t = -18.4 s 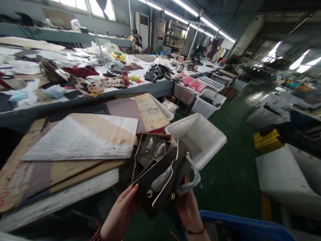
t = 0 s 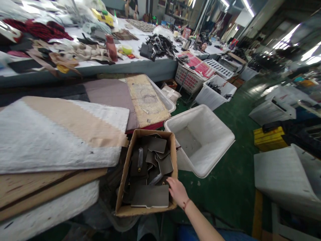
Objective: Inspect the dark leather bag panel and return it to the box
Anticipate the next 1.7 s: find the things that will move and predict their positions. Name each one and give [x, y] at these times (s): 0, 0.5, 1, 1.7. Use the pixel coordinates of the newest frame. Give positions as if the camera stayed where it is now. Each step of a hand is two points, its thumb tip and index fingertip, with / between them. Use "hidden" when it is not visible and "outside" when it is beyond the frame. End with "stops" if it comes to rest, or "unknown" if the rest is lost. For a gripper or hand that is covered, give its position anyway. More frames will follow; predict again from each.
dark leather bag panel with wrapped handles: [149, 193] [149, 190] outside hidden
right hand: [170, 191]/[167, 183] [160, 176]/[161, 177] outside/[194, 221] unknown

